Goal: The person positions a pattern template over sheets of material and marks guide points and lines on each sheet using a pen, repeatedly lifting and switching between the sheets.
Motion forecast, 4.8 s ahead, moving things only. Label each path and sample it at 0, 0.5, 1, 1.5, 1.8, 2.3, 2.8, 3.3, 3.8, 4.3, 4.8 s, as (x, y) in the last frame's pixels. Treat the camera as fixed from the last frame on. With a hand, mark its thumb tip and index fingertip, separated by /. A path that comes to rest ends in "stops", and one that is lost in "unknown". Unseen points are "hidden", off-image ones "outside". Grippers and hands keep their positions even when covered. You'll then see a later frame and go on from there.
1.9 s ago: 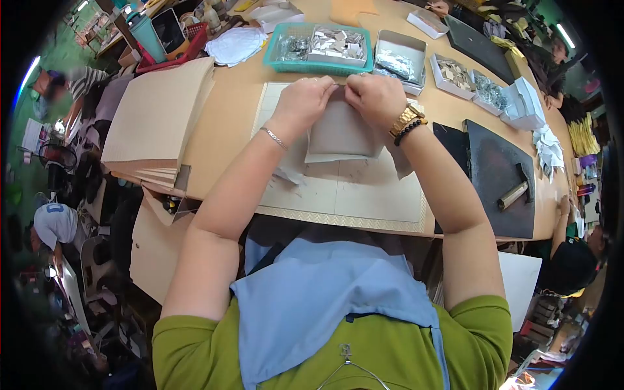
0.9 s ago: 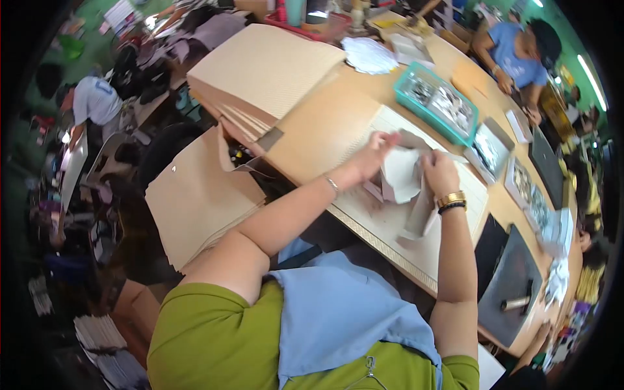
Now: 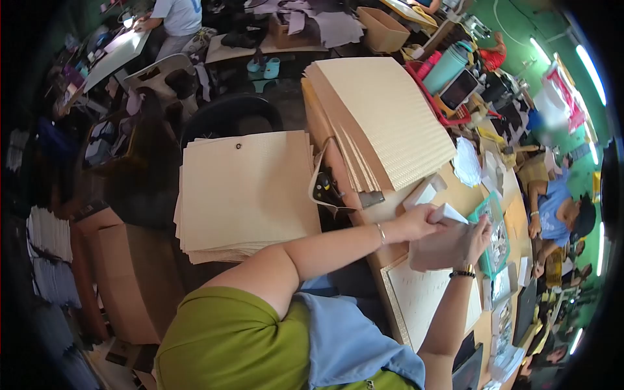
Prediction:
grey-white paper scraps: (441, 239) (441, 236) (439, 214) (432, 223) (427, 204) (298, 6) (340, 54) (340, 49) hidden hidden hidden
left hand: (445, 224)/(442, 205) (443, 227)/(437, 208) (430, 230)/(429, 189) (419, 234)/(416, 211) (406, 203)/(412, 193) (292, 13)/(286, 12) (325, 53)/(330, 61) (330, 55)/(326, 55) (318, 60)/(321, 61) (457, 149)/(457, 144) (449, 241)/(455, 226)
right hand: (486, 216)/(477, 219) (443, 241)/(448, 234) (443, 216)/(444, 210) (435, 234)/(444, 226) (427, 232)/(459, 207) (452, 194)/(442, 191) (445, 191)/(435, 192) (441, 191)/(432, 192) (430, 187)/(431, 192) (438, 187)/(434, 190) (467, 317)/(476, 315)

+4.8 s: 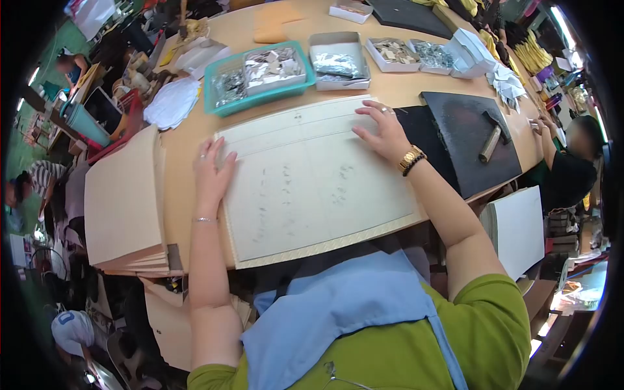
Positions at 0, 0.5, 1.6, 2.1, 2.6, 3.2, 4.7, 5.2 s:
blue ballpoint pen: hidden hidden hidden hidden hidden hidden (271, 248) (266, 262)
left hand: (234, 155)/(222, 142) (239, 163)/(217, 142) (240, 166)/(218, 143) (242, 165)/(217, 143) (201, 219)/(195, 213) (156, 282)/(150, 283) (265, 213)/(253, 161) (265, 213)/(253, 160)
right hand: (356, 130)/(361, 113) (366, 142)/(373, 114) (366, 141)/(372, 113) (365, 141)/(369, 113) (379, 121)/(382, 100) (360, 160)/(354, 142) (261, 262)/(260, 258) (258, 271)/(255, 267)

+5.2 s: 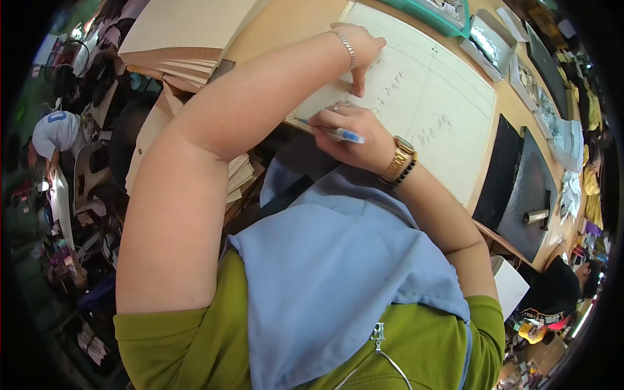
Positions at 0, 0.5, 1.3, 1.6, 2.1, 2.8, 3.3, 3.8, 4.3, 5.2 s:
cardboard pattern template with handwriting: (411, 105) (412, 107) (416, 105) (418, 101) (414, 97) (414, 97) (414, 98) (415, 97) (409, 131) (407, 55)
cream woven sheet: (300, 126) (300, 126) (300, 126) (300, 126) (300, 126) (300, 126) (300, 126) (300, 126) (300, 126) (457, 168)
blue ballpoint pen: (336, 132) (491, 194) (480, 207) (515, 135) (463, 46) (461, 44) (463, 46) (463, 49) (478, 171) (474, 160)
left hand: (353, 93)/(375, 45) (350, 90)/(388, 46) (351, 90)/(384, 44) (351, 93)/(384, 45) (352, 95)/(382, 46) (351, 95)/(382, 46) (351, 94)/(381, 46) (352, 97)/(382, 47) (354, 98)/(346, 60) (274, 32)/(301, 25)
right hand: (319, 134)/(322, 127) (474, 188)/(473, 186) (466, 202)/(466, 202) (505, 127)/(501, 117) (447, 45)/(449, 49) (448, 44)/(449, 47) (448, 46)/(450, 49) (453, 46)/(452, 48) (463, 162)/(476, 151) (474, 147)/(479, 146)

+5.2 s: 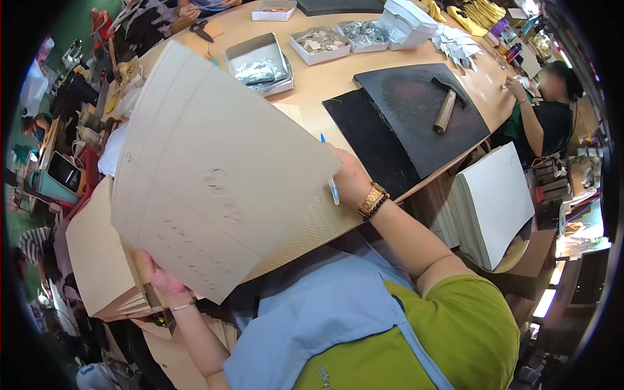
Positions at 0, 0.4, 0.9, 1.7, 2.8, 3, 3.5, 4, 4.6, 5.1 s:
cardboard pattern template with handwriting: (215, 171) (219, 172) (235, 187) (396, 31) (256, 189) (255, 192) (260, 193) (255, 187) stops
cream woven sheet: (307, 219) (403, 102) (396, 109) stops
cream woven sheet: (99, 249) (99, 249) (99, 249) (218, 217) (286, 260) stops
blue ballpoint pen: (331, 175) (483, 66) (380, 170) (498, 129) (348, 164) (341, 144) (329, 127) (326, 126) stops
left hand: (143, 253)/(149, 232) (144, 252)/(152, 232) (135, 233)/(141, 214) (206, 245)/(185, 216) (194, 221)/(169, 201) (194, 220)/(170, 200) (193, 223)/(169, 199) (190, 216)/(167, 193) stops
right hand: (320, 168)/(323, 161) (469, 56)/(472, 53) (342, 171)/(335, 154) (488, 92)/(478, 83) (331, 175)/(334, 153) (322, 157)/(327, 133) (309, 141)/(317, 117) (308, 138)/(315, 117) (305, 134)/(309, 108) (306, 134)/(308, 114)

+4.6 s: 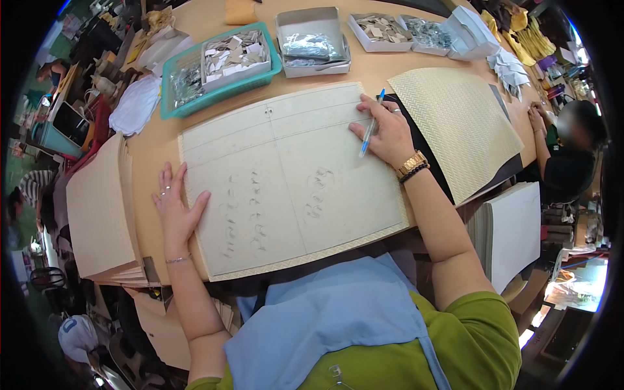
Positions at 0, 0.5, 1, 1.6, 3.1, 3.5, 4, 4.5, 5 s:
blue ballpoint pen: (371, 124) (374, 123) (374, 124) (338, 60) (278, 86) (277, 87) (280, 85) (280, 84) (251, 265)
teal basket of metal parts: (220, 68) (220, 68) (220, 68) (217, 63) (200, 80) stops
left hand: (208, 195)/(184, 166) (210, 194)/(183, 166) (209, 195)/(181, 166) (216, 94)/(188, 74) (250, 196)/(222, 152) stops
right hand: (354, 128)/(364, 100) (354, 127)/(360, 107) (354, 130)/(360, 106) (313, 71)/(336, 37) (264, 106)/(272, 106) (263, 105)/(270, 105) (267, 104)/(274, 104) (267, 103)/(274, 102) (236, 273)/(228, 276)

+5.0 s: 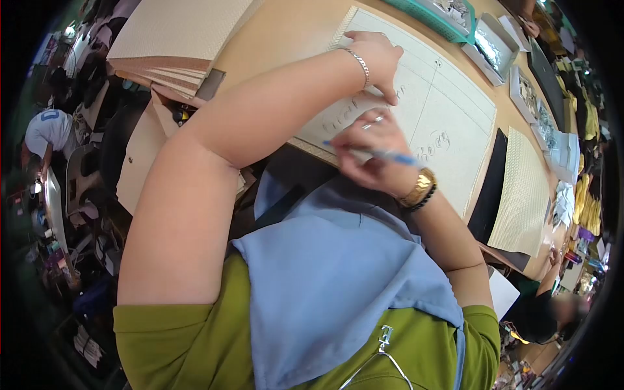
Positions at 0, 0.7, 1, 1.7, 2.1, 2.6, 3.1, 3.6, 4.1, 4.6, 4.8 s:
cardboard pattern template with handwriting: (408, 117) (414, 120) (407, 119) (408, 119) (413, 117) (402, 116) (391, 82) (393, 63) (417, 100) (524, 108) (542, 126)
cream woven sheet: (312, 150) (312, 150) (312, 150) (312, 150) (312, 150) (312, 150) (454, 211) (545, 212) (552, 210) (552, 210) hidden
cream woven sheet: (175, 29) (175, 29) (175, 29) (175, 29) (175, 29) (175, 29) (175, 29) (175, 29) (175, 29) (191, 2) (209, 2)
blue ballpoint pen: (375, 153) (351, 161) (476, 215) (472, 232) (483, 215) (474, 193) (449, 186) (575, 253) (510, 206) (543, 253) (542, 261)
left hand: (389, 102)/(387, 53) (389, 100)/(386, 52) (387, 98)/(393, 51) (388, 98)/(392, 51) (385, 92)/(378, 43) (324, 43)/(322, 33) (279, 33)/(295, 28) (264, 35)/(295, 30) (304, 19)/(325, 16) (242, 13)/(223, 12) (274, 12)/(274, 17)
right hand: (345, 149)/(342, 144) (325, 157)/(323, 151) (454, 207)/(454, 206) (457, 223)/(458, 222) (480, 198)/(485, 191) (470, 181)/(476, 176) (472, 160)/(463, 154) (577, 234)/(581, 239) (504, 183)/(502, 164) (555, 223)/(556, 210) (560, 233)/(561, 220)

